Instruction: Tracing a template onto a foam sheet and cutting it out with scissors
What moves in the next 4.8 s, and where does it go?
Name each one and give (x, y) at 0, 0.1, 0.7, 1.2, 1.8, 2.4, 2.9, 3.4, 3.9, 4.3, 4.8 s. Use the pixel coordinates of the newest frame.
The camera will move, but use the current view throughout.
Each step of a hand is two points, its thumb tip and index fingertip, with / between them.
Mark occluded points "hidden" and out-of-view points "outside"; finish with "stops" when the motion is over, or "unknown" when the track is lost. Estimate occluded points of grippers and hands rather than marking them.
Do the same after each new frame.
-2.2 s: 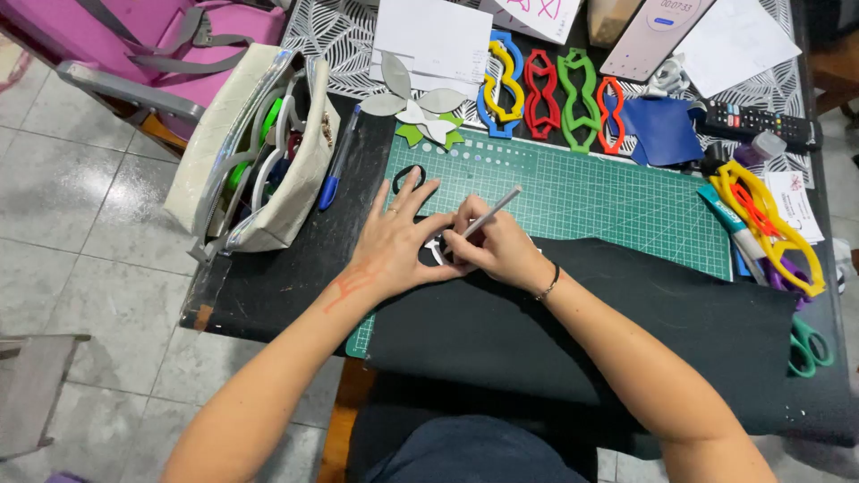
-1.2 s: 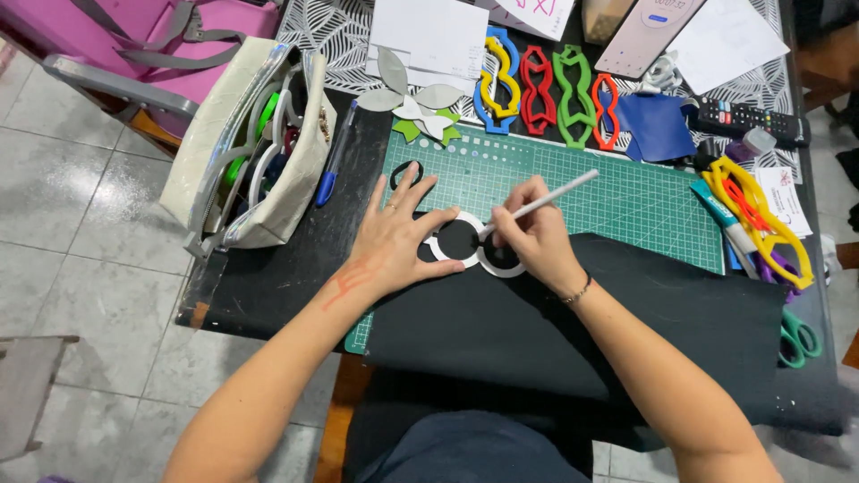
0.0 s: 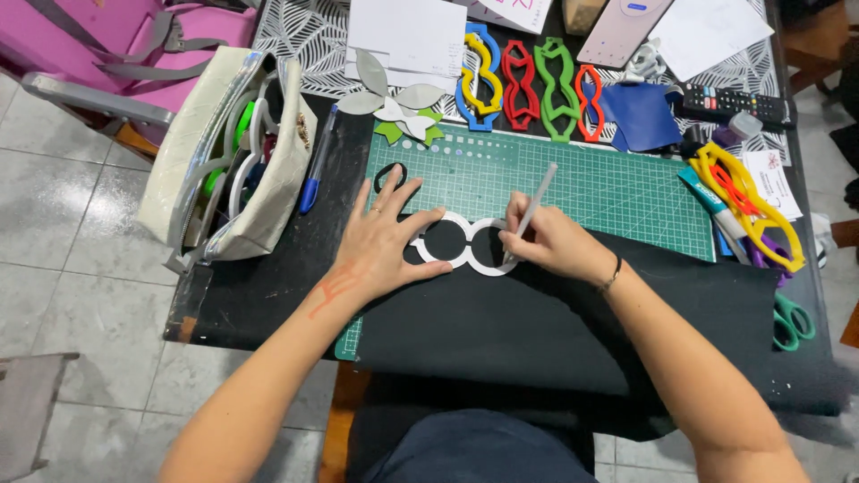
white pencil: (532, 208) (531, 196) (545, 201) (514, 224) (519, 221) (563, 226) (561, 203) (566, 197) (542, 241) (536, 246) (530, 246)
white double-ring bow template: (468, 244) (468, 244) (468, 244) (468, 244) (468, 244) (468, 244) (505, 189) (515, 165) stops
left hand: (453, 271)/(441, 213) (452, 271)/(441, 213) (450, 272)/(440, 213) (451, 271)/(441, 212) (452, 272)/(442, 213) (453, 271)/(443, 212) (444, 301)/(440, 284) (445, 304)/(427, 253) stops
right hand: (498, 239)/(514, 230) (500, 231)/(515, 222) (508, 230)/(526, 225) (473, 238)/(489, 238) (478, 228)/(494, 232) (518, 216)/(515, 203) (518, 225)/(526, 171) (517, 199)/(513, 182) (486, 237)/(501, 243) (485, 238)/(500, 244) (479, 240)/(495, 244)

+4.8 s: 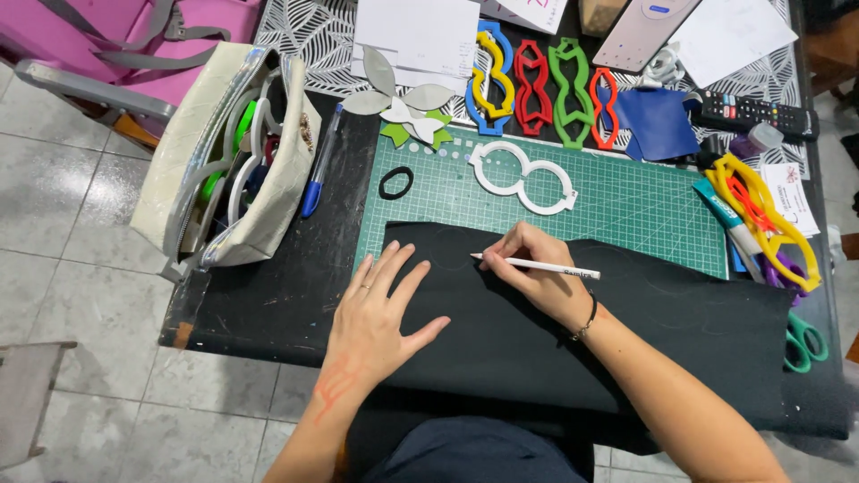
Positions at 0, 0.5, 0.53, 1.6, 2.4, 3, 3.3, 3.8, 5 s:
white pencil: (536, 264) (540, 264) (537, 263) (537, 260) (536, 261) (545, 256) (545, 250) (515, 253) (493, 249)
right hand: (483, 256)/(500, 260) (485, 254)/(502, 261) (485, 254)/(501, 260) (484, 248)/(501, 253) (483, 254)/(500, 254) (497, 243)/(512, 250) (493, 235)/(508, 244) (464, 242)/(480, 247) (443, 241)/(459, 244)

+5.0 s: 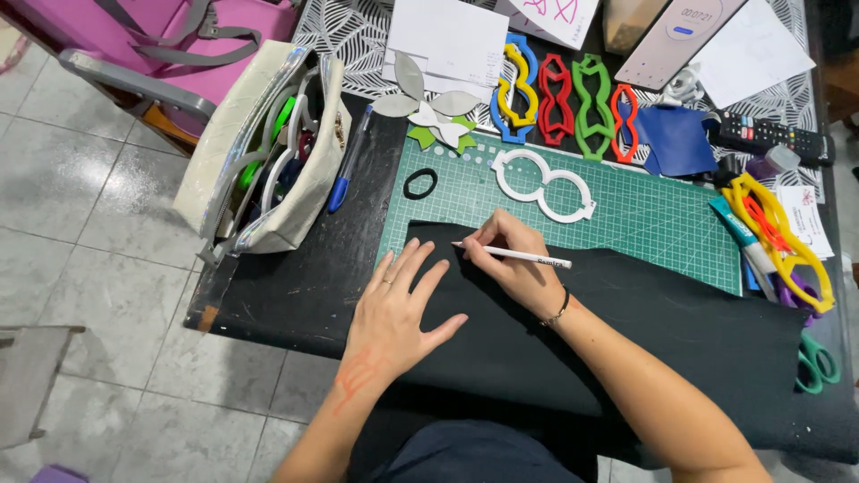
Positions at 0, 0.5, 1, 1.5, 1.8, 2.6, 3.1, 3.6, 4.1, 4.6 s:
white pencil: (511, 254) (512, 255) (508, 258) (604, 232) (620, 272) (606, 281) (609, 281) (608, 284) stops
right hand: (463, 243)/(478, 247) (460, 246)/(477, 250) (459, 251)/(474, 252) (555, 203)/(571, 204) (565, 250)/(581, 258) (556, 261)/(570, 270) (557, 261)/(572, 271) (555, 264)/(569, 273) (552, 269)/(567, 276) (547, 268)/(563, 275)

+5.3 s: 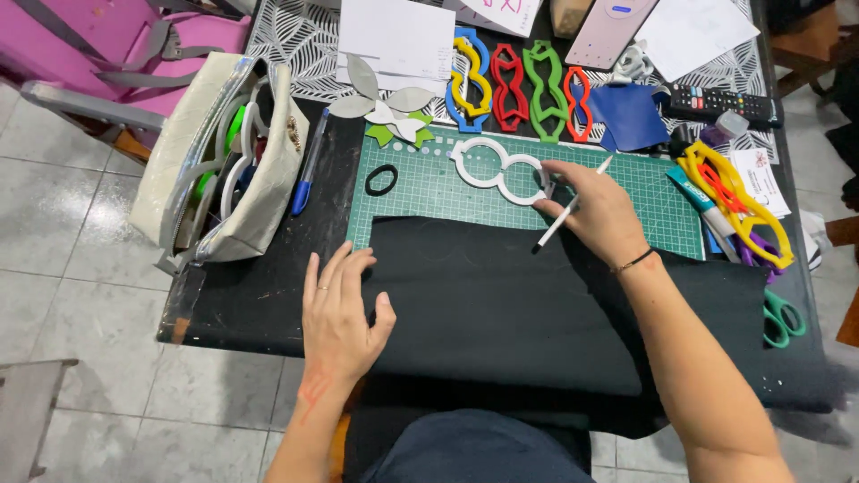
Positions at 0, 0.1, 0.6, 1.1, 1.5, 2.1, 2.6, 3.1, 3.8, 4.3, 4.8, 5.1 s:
white pencil: (572, 204) (573, 200) (575, 196) (667, 220) (564, 331) (631, 399) (734, 426) (735, 385) (763, 349) (777, 343) (748, 352) (753, 340)
white double-ring bow template: (502, 170) (504, 167) (499, 164) (567, 163) (462, 284) (528, 347) (635, 355) (630, 328) (668, 297) (689, 295) (670, 295) (665, 294)
black foam sheet: (556, 322) (556, 322) (556, 322) (556, 322) (556, 322) (556, 322) (530, 320) (511, 305) (509, 291) (525, 306) (507, 298) (502, 297)
left hand: (386, 294)/(374, 259) (400, 301)/(389, 271) (446, 324)/(441, 303) (404, 324)/(401, 307) (414, 332)/(383, 284) (419, 296)/(402, 261) (546, 255)/(509, 225) (520, 234)/(496, 227) (508, 213)/(529, 186) (653, 314)/(651, 258) (628, 318)/(632, 262) (624, 314)/(626, 262)
right hand: (536, 206)/(541, 163) (534, 201)/(542, 160) (545, 192)/(555, 166) (616, 205)/(642, 188) (520, 317)/(546, 313) (589, 380)/(609, 381) (696, 399)/(708, 398) (696, 359)/(708, 358) (727, 324)/(742, 319) (742, 319)/(754, 308) (704, 333)/(739, 286) (715, 323)/(732, 284)

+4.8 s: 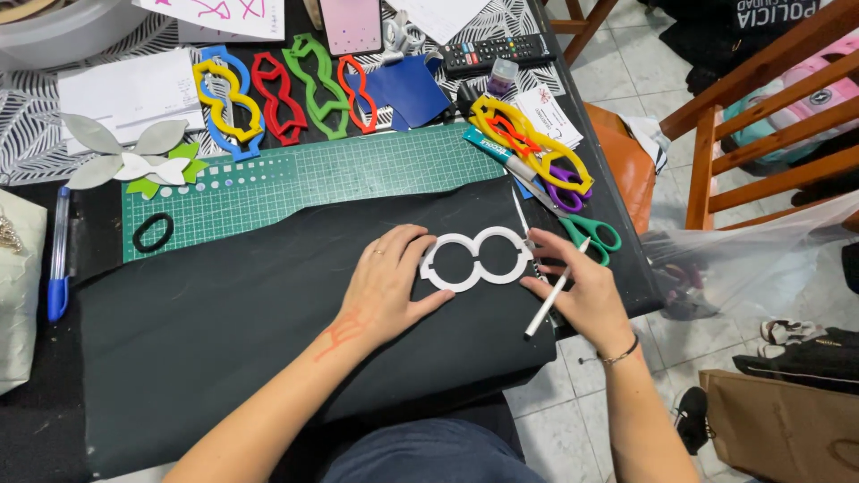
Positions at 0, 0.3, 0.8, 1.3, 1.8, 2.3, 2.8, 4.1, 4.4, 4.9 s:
white pencil: (557, 288) (559, 275) (556, 264) (560, 270) (560, 268) (560, 267) (562, 266) (503, 234) (489, 245) (488, 242)
left hand: (449, 295)/(433, 240) (445, 291)/(430, 240) (440, 278)/(429, 236) (442, 285)/(428, 238) (444, 289)/(431, 245) (446, 288)/(432, 246) (447, 288)/(432, 245) (463, 299)/(453, 237) stops
right hand: (521, 283)/(532, 228) (526, 270)/(528, 228) (526, 252)/(521, 223) (529, 256)/(523, 226) (529, 255)/(523, 227) (530, 254)/(524, 226) (529, 255)/(524, 228) (461, 252)/(471, 242) (446, 253)/(465, 254) (445, 249)/(464, 250)

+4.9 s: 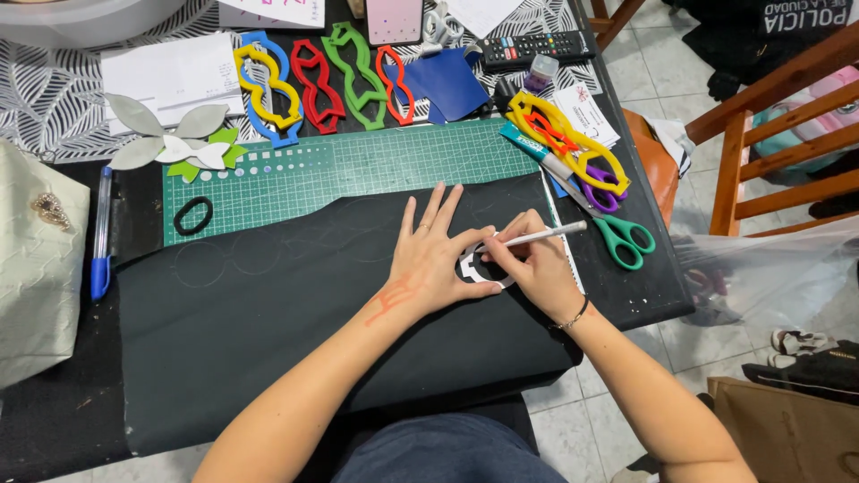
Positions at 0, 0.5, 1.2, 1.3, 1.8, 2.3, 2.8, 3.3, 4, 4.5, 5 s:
white pencil: (530, 237) (560, 251) (561, 243) (547, 238) (528, 243) (528, 239) (528, 244) (539, 218) (548, 212) (530, 237) (519, 232)
right hand: (486, 243)/(504, 245) (516, 242)/(532, 251) (518, 236)/(535, 246) (503, 232)/(519, 241) (481, 245)/(500, 251) (484, 244)/(502, 249) (480, 251)/(500, 256) (504, 253)/(522, 243) (512, 232)/(529, 233) (491, 261)/(514, 257) (479, 245)/(498, 250)

